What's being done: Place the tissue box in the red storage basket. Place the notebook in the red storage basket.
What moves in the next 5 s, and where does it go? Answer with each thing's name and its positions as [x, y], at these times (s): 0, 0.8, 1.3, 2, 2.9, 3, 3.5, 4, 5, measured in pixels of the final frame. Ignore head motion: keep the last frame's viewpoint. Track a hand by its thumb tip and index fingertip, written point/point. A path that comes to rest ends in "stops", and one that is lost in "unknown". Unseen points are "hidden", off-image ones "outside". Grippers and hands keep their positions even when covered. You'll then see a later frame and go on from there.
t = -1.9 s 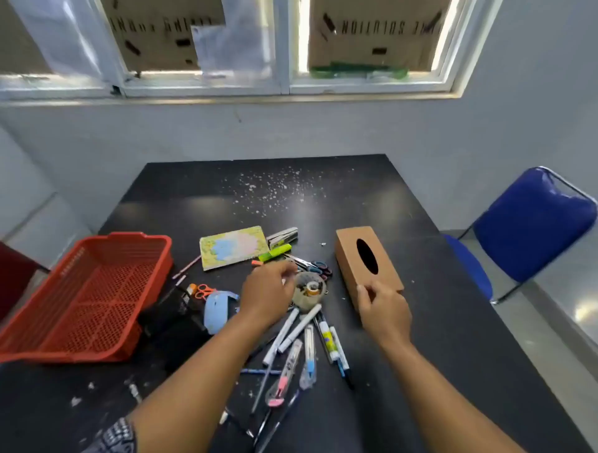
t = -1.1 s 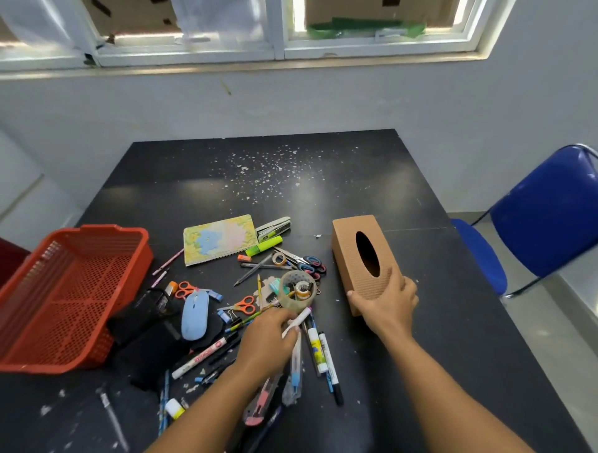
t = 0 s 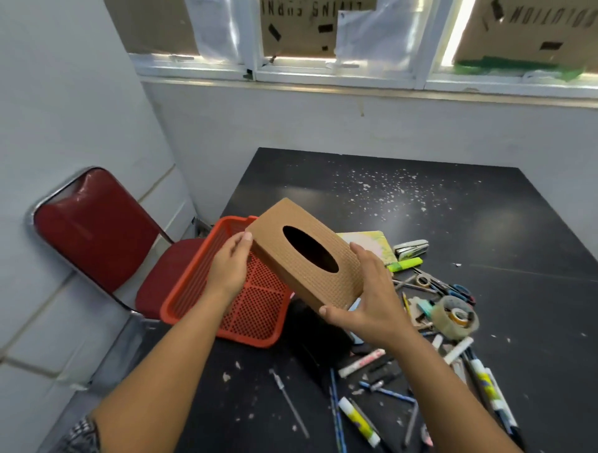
brown tissue box: [306, 254] [245, 236] [252, 241] stops
colorful spiral notebook: [366, 248] [366, 248] [366, 248] [366, 248] [366, 248] [354, 246] [353, 242] [320, 225] [230, 287]
left hand: [248, 233]/[255, 232] [201, 237]/[201, 238] [212, 241]/[208, 242] [224, 242]/[219, 232] [339, 257]/[332, 253] [341, 258]/[334, 255] [341, 248]/[344, 239] [291, 241]/[295, 228] [203, 297]/[206, 284]
right hand: [323, 311]/[352, 242] [269, 261]/[290, 235] [276, 261]/[292, 242] [294, 255]/[300, 250] [381, 248]/[385, 242] [380, 245]/[387, 240] [380, 243]/[387, 242] [382, 230]/[390, 224] [263, 333]/[270, 312]

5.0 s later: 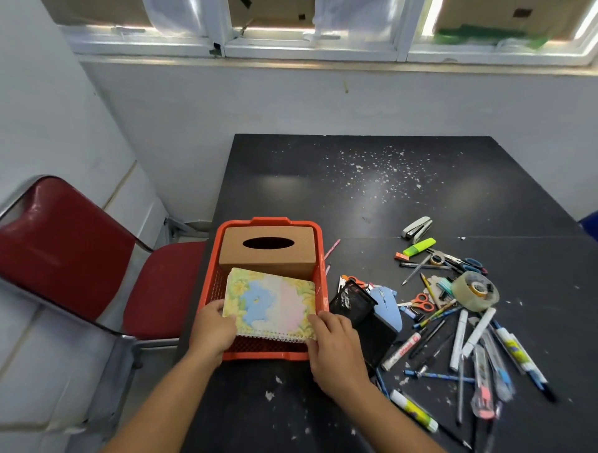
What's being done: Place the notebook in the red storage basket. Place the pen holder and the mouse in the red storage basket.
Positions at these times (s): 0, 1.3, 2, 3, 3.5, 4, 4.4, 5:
black mesh pen holder: [376, 338] [376, 338] [366, 348] [287, 307] [303, 290] [305, 288] [297, 292] [297, 292]
black mesh pen holder: [352, 304] [352, 304] [352, 304] [352, 304] [352, 304] [352, 304] [350, 308] [364, 283]
left hand: [230, 317]/[229, 301] [271, 344]/[269, 300] [286, 334]/[281, 317] [296, 300]/[281, 298] [301, 290]/[295, 291] [301, 286]/[287, 289] [287, 298]/[278, 294] [283, 276]/[280, 269]
right hand: [308, 345]/[310, 321] [308, 343]/[313, 329] [352, 362]/[388, 315] [303, 306]/[331, 266] [325, 336]/[332, 340] [326, 334]/[330, 340] [372, 299]/[374, 292] [383, 269]/[379, 272]

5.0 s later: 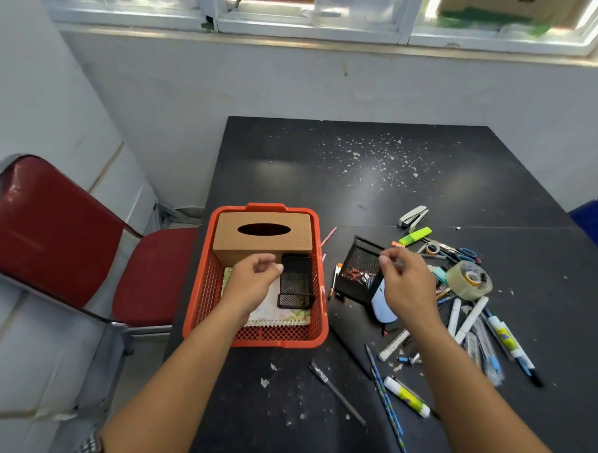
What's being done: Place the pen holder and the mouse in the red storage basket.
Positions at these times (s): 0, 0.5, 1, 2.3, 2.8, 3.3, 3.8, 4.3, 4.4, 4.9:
black mesh pen holder: [363, 271] [276, 290] [257, 282] [265, 278] stops
light blue computer mouse: [382, 304] [382, 304] [382, 304] [383, 287] [370, 281] [269, 280] [235, 280] [234, 283] stops
left hand: [280, 264]/[277, 256] [269, 277]/[260, 267] [248, 268]/[243, 270] [265, 279]/[245, 262] [262, 285]/[262, 278] [269, 274]/[261, 266] [227, 279]/[226, 265] [230, 301]/[230, 288] [229, 307]/[232, 291] [220, 297]/[232, 280]
right hand: [383, 257]/[379, 260] [293, 261]/[291, 259] [316, 307]/[316, 292] [359, 297]/[369, 287] [359, 291]/[381, 279] [259, 300]/[285, 266] [291, 310]/[304, 284] [290, 315]/[302, 291] stops

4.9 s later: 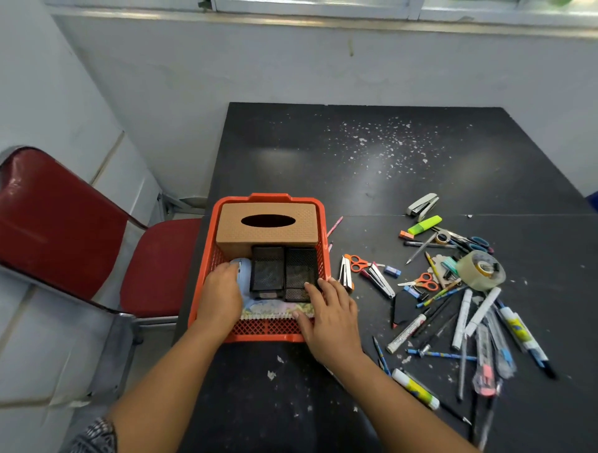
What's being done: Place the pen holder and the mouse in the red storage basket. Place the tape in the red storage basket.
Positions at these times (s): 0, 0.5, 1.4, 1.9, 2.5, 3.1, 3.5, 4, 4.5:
large roll of clear tape: [481, 270] [481, 270] [495, 265] [431, 262] [313, 281] [236, 288] [236, 277] stops
left hand: [224, 290]/[236, 272] [346, 298]/[351, 283] [408, 345]/[404, 303] [390, 328]/[389, 313] [211, 315]/[195, 291] [217, 335]/[211, 312] [216, 323]/[206, 307] [226, 291]/[218, 260] [230, 297]/[221, 263]
right hand: [297, 310]/[308, 285] [378, 298]/[387, 289] [478, 279]/[485, 278] [419, 283]/[427, 280] [307, 307]/[318, 299] [235, 306]/[247, 293] [233, 298]/[248, 292] [235, 295]/[259, 258] [237, 293]/[261, 258]

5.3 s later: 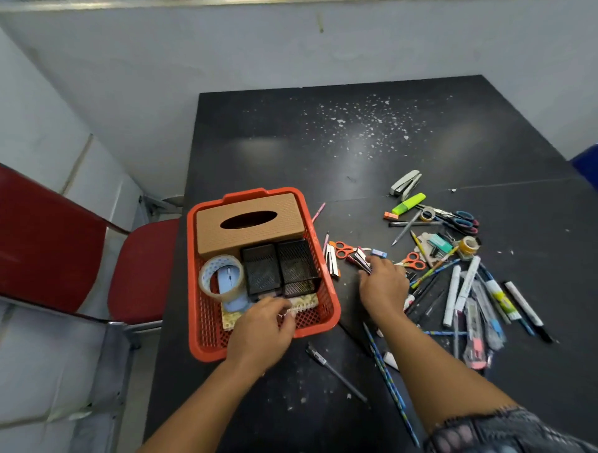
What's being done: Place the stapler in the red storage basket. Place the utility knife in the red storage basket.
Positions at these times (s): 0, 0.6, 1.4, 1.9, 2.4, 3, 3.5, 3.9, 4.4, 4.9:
pink and silver stapler: [360, 261] [359, 251] [293, 309] [301, 317] [301, 321] stops
orange and silver stapler: [332, 260] [332, 260] [332, 260] [332, 260] [331, 260] [330, 254] [324, 255] [280, 308] [285, 307] [303, 314]
left hand: [293, 310]/[292, 301] [267, 300]/[269, 288] [292, 318]/[289, 295] [297, 320]/[286, 306] [288, 315]/[280, 326] [273, 313]/[274, 305] [257, 287]/[259, 275] [255, 312]/[256, 301] [256, 319]/[261, 310] [289, 331]/[293, 324]
right hand: [362, 270]/[370, 259] [355, 256]/[361, 249] [297, 318]/[291, 299] [348, 290]/[352, 273] [338, 268]/[342, 262] [322, 259]/[333, 268] [324, 261]/[327, 257] [297, 301]/[297, 302] [301, 296]/[300, 300] [348, 315]/[348, 311]

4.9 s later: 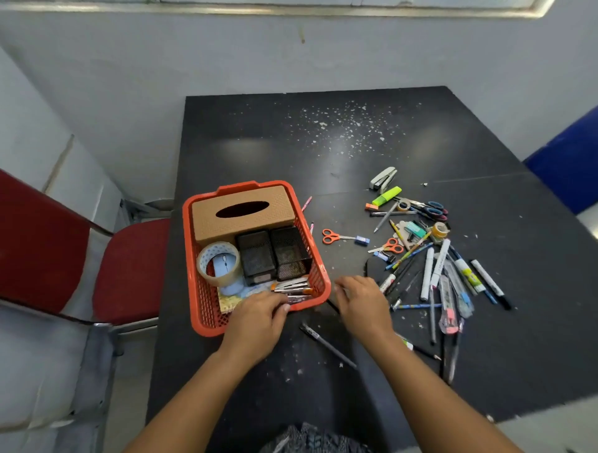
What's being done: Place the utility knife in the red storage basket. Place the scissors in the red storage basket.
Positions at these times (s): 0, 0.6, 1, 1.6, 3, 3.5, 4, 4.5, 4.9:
small orange-handled scissors: [335, 236] [335, 236] [335, 236] [334, 235] [296, 274] [303, 305] [308, 304] [312, 302] [317, 301]
small orange-handled scissors: [390, 247] [390, 247] [390, 247] [390, 247] [390, 247] [390, 247] [388, 246] [382, 247] [376, 237]
left hand: [287, 302]/[289, 297] [294, 318]/[296, 313] [304, 320]/[299, 314] [305, 315]/[303, 314] [289, 283]/[292, 284] [294, 306]/[294, 305] [336, 281]/[330, 276] [335, 282]/[332, 273] [305, 273]/[305, 264]
right hand: [338, 289]/[338, 286] [398, 315]/[396, 314] [379, 270]/[376, 274] [340, 238]/[343, 232] [324, 264]/[328, 255] [374, 273]/[377, 269] [402, 246]/[397, 243] [398, 245]/[388, 236] [383, 238]/[381, 238]

